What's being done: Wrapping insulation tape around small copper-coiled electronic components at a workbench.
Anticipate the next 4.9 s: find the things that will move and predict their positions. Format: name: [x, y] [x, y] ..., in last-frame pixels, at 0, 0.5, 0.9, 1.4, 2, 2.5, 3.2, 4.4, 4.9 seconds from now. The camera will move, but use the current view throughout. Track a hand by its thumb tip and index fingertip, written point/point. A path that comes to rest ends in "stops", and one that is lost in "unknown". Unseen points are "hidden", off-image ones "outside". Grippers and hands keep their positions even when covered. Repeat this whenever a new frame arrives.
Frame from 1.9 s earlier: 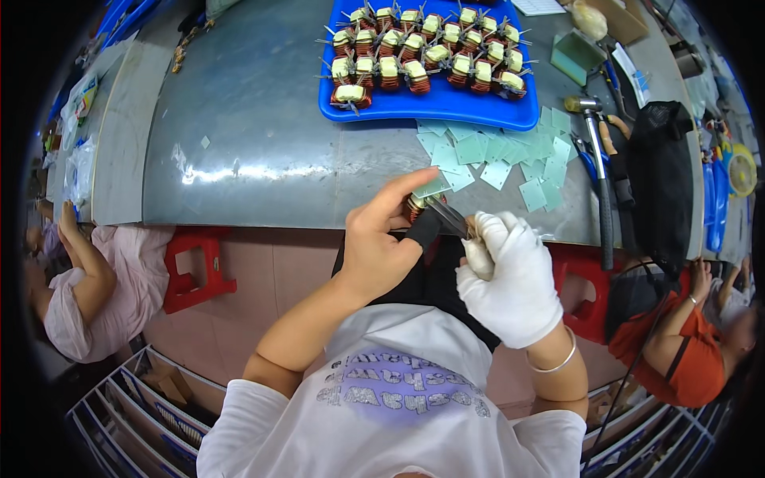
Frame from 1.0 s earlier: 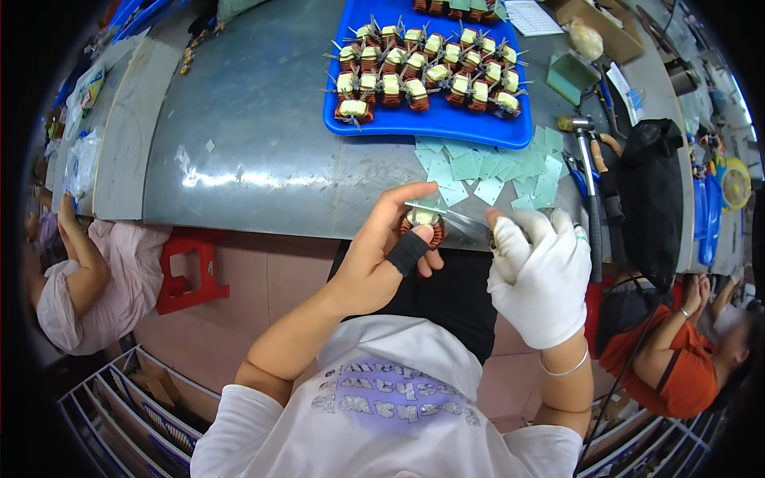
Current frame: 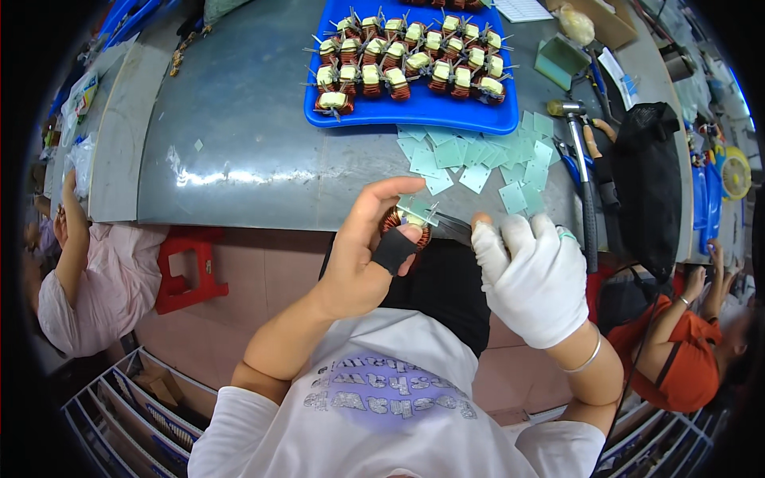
copper coil with green base plate: [409, 223] [420, 221] [401, 213] [411, 222] [400, 219] [403, 219] [409, 228] [402, 176] [402, 200]
pliers with white-wrapped handles: [471, 232] [476, 233] [487, 232] [473, 238] [466, 232] [487, 221] [469, 230] [485, 213] [469, 225]
left hand: [417, 224]/[420, 183] [429, 225]/[432, 196] [409, 216]/[412, 187] [419, 235]/[430, 208] [417, 229]/[422, 206] [428, 232]/[421, 197] [419, 240]/[417, 212] [405, 191]/[400, 143] [413, 210]/[422, 176]
right hand: [495, 244]/[487, 219] [493, 250]/[485, 221] [502, 248]/[489, 210] [484, 253]/[469, 224] [477, 256]/[459, 220] [489, 238]/[476, 199] [491, 251]/[476, 214] [476, 243]/[480, 197] [473, 251]/[465, 205]

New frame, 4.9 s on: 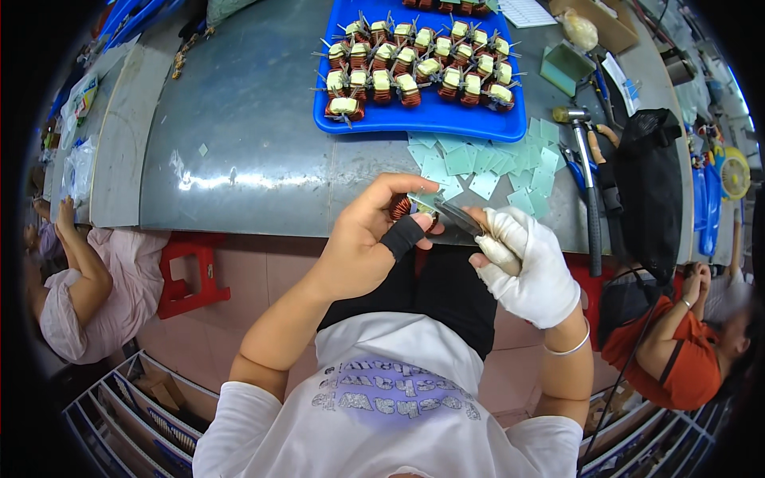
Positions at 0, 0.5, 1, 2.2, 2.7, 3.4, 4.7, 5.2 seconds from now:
copper coil with green base plate: [414, 208] [420, 226] [415, 224] [410, 237] [410, 225] [420, 193] [401, 163] [430, 172]
pliers with white-wrapped handles: [478, 232] [476, 247] [471, 247] [469, 244] [464, 239] [490, 219] [613, 217] [501, 213]
left hand: [424, 218]/[433, 184] [428, 241]/[433, 213] [428, 241]/[433, 212] [429, 255]/[420, 228] [440, 244]/[416, 215] [421, 205]/[406, 155] [414, 186]/[378, 134] [419, 189]/[405, 145]
right hand: [482, 257]/[475, 212] [479, 268]/[460, 240] [481, 265]/[468, 233] [486, 264]/[473, 233] [472, 257]/[459, 222] [467, 260]/[476, 209] [595, 227]/[614, 209] [485, 242]/[496, 193]

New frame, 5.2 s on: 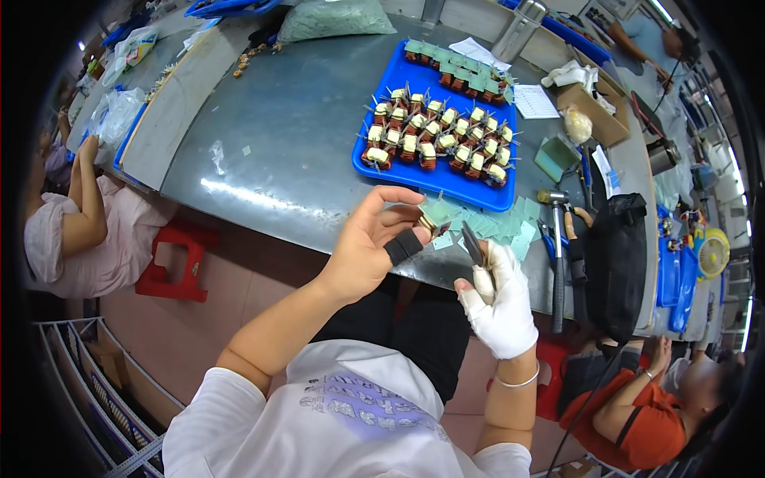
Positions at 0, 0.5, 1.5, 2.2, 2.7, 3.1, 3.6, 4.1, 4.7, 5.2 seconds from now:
copper coil with green base plate: [432, 220] [426, 233] [430, 233] [425, 248] [432, 235] [426, 233] [428, 239] [421, 216] [416, 213] [423, 228]
pliers with white-wrapped handles: [479, 263] [473, 255] [460, 253] [454, 268] [480, 259] [474, 254] [470, 257] [477, 262] [462, 259] [462, 241]
left hand: [421, 230]/[417, 196] [437, 261]/[439, 203] [427, 247]/[435, 225] [429, 264]/[432, 247] [435, 265]/[439, 210] [423, 242]/[427, 207] [422, 246]/[425, 213] [421, 241]/[416, 192] [416, 236]/[407, 185] [406, 220]/[415, 202]
right hand: [463, 284]/[478, 246] [472, 279]/[471, 243] [467, 272]/[464, 245] [463, 286]/[463, 265] [473, 282]/[474, 243] [447, 283]/[457, 230] [442, 287]/[449, 233] [439, 278]/[461, 237] [436, 262]/[469, 237] [419, 258]/[444, 220]

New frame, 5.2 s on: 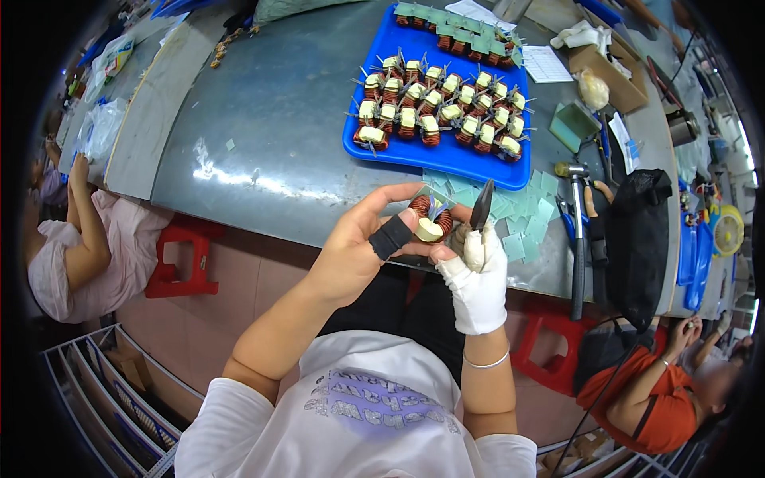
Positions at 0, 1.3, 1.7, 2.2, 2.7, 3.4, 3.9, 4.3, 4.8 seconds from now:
copper coil with green base plate: [430, 219] [433, 235] [429, 229] [406, 26] [429, 28] [441, 41] stops
pliers with white-wrapped handles: [476, 228] [481, 230] [485, 232] [483, 255] [487, 262] [492, 249] [481, 255] [482, 234] [477, 254]
copper coil with yellow tape: [371, 137] [371, 137] [371, 137] [371, 137] [371, 137] [375, 139] [369, 151] [432, 230] [428, 260]
left hand: [410, 211]/[420, 186] [401, 214]/[425, 212] [408, 213]/[417, 184] [404, 41]/[394, 18] [421, 46]/[412, 20] [358, 154]/[370, 144] [357, 158]/[359, 149] [410, 214]/[420, 210] [422, 229]/[441, 238]
right hand: [428, 250]/[454, 203] [425, 253]/[458, 212] [432, 251]/[465, 214] [445, 259]/[466, 235] [446, 266]/[466, 241] [453, 255]/[472, 231] [439, 259]/[456, 240] [425, 244]/[452, 215] [433, 250]/[453, 246]

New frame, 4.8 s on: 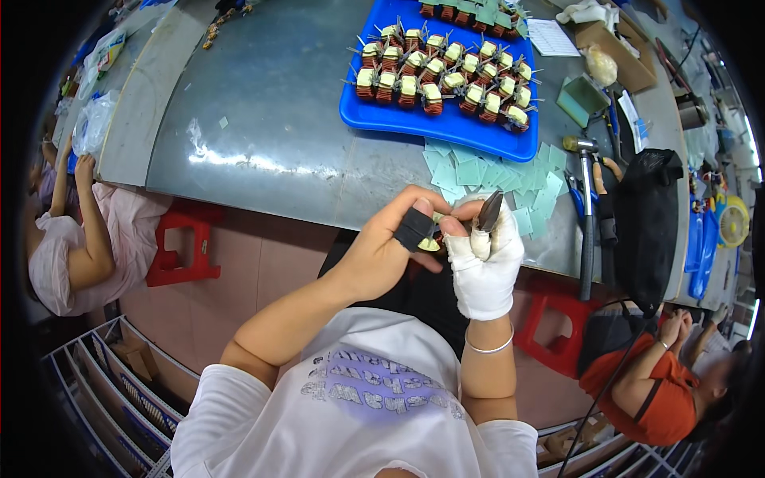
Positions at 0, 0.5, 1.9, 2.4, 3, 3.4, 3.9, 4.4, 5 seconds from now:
pliers with white-wrapped handles: [483, 228] [490, 218] [493, 209] [440, 226] [429, 223] [426, 221] [424, 223] [413, 225] [413, 225]
copper coil with yellow tape: [432, 234] [435, 246] [398, 198] [389, 198] [382, 192] [379, 200] [386, 191] stops
left hand: [425, 201]/[445, 211] [430, 219]/[424, 231] [413, 203]/[421, 178] [397, 196]/[414, 167] [380, 203]/[405, 170] [378, 208]/[400, 172] [391, 204]/[404, 161] [387, 201]/[400, 161] [386, 204]/[398, 160]
right hand: [436, 224]/[458, 220] [439, 220]/[463, 213] [464, 228]/[485, 191] [432, 260]/[445, 221] [434, 248]/[441, 230] [437, 240]/[445, 224] [431, 246]/[441, 228] [427, 248]/[433, 231] [420, 265]/[426, 238]

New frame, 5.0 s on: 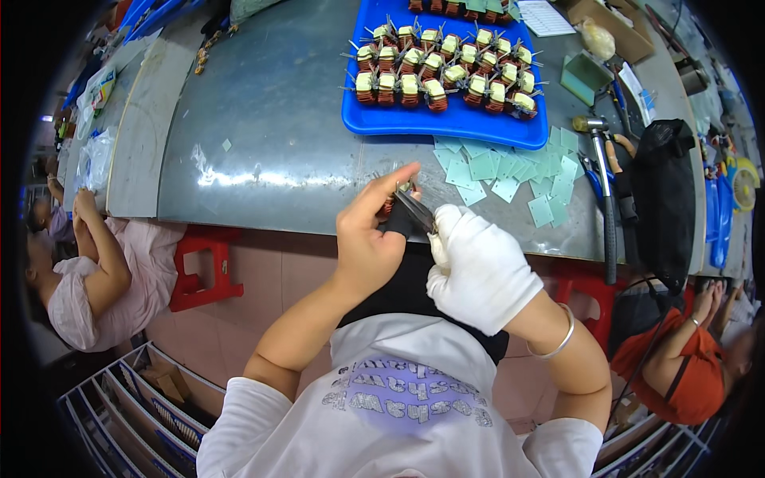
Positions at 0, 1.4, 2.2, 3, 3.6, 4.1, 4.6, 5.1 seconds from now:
pliers with white-wrapped handles: [432, 227] [483, 229] [476, 237] [496, 225] [491, 236] [497, 248] [478, 211] [494, 183]
copper coil with yellow tape: [398, 195] [399, 198] [422, 217] [446, 237] [445, 252] [448, 254] [375, 191] [352, 171]
left hand: [402, 208]/[408, 162] [427, 221]/[419, 150] [435, 239]/[425, 192] [437, 214]/[450, 215] [436, 205]/[435, 230] [434, 208]/[432, 213] [373, 166]/[375, 172] [345, 153]/[341, 149]
right hand: [443, 266]/[446, 239] [489, 249]/[477, 217] [482, 260]/[478, 233] [451, 228]/[467, 220] [455, 225]/[464, 232] [456, 234]/[467, 243] [455, 221]/[482, 202] [556, 157]/[570, 140]

